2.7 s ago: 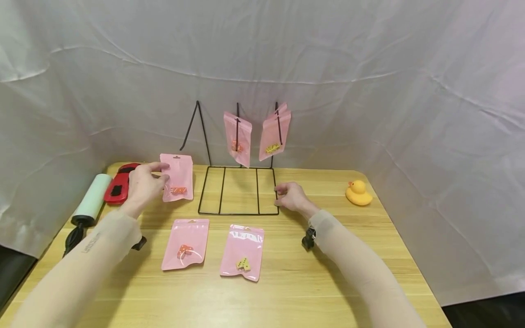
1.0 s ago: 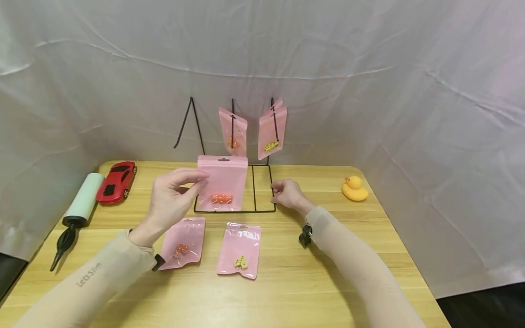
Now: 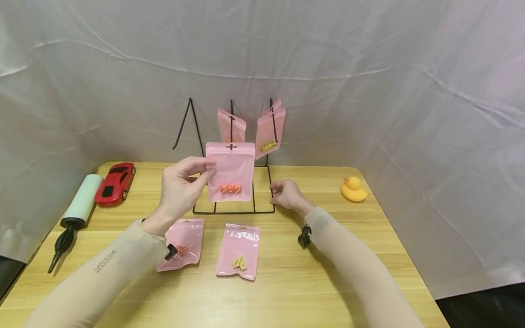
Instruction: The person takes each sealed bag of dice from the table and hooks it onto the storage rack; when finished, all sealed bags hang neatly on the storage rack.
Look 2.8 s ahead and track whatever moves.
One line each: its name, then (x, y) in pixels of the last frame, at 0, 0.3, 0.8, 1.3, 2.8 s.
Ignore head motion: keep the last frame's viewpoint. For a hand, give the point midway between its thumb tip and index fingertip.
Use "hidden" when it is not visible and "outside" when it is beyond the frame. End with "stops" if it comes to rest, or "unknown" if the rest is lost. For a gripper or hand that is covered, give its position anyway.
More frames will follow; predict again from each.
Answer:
pink sealed bag of orange dice: (231, 171) (230, 169) (230, 166) (230, 161) (231, 143)
left hand: (216, 167) (217, 165) (217, 162) (217, 157) (219, 139)

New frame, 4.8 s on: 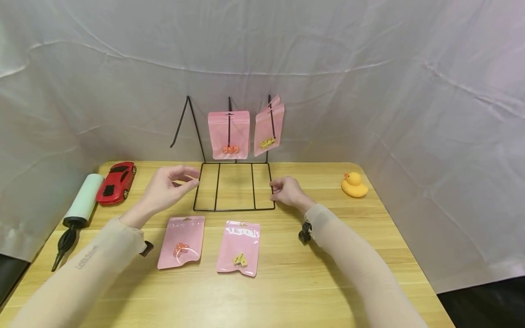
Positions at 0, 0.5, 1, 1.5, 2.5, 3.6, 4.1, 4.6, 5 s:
pink sealed bag of orange dice: (181, 242) (181, 242) (181, 242) (182, 242) (178, 242) (184, 209) (179, 198) (176, 183) (175, 171)
left hand: (201, 179) (189, 206) (180, 222) (180, 225) (176, 220) (175, 197) (168, 184) (159, 168) (158, 156)

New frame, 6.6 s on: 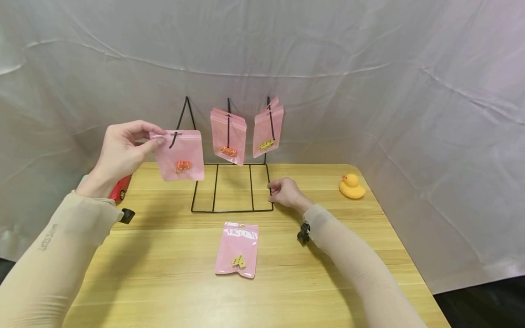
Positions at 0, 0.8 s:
pink sealed bag of orange dice: (179, 155) (180, 142)
left hand: (166, 138) (168, 125)

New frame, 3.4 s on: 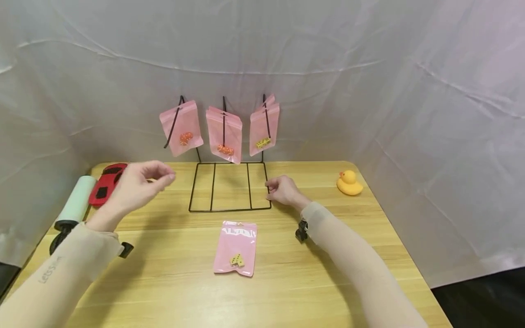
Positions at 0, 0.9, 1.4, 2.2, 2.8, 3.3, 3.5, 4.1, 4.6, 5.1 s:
pink sealed bag of yellow dice: (235, 248) (235, 248) (236, 251) (232, 248) (228, 239) (221, 224) (217, 218) (201, 203) (184, 188) (174, 175)
left hand: (177, 177) (235, 231) (235, 238) (229, 226) (220, 219) (212, 212) (209, 206) (189, 191) (167, 176) (154, 158)

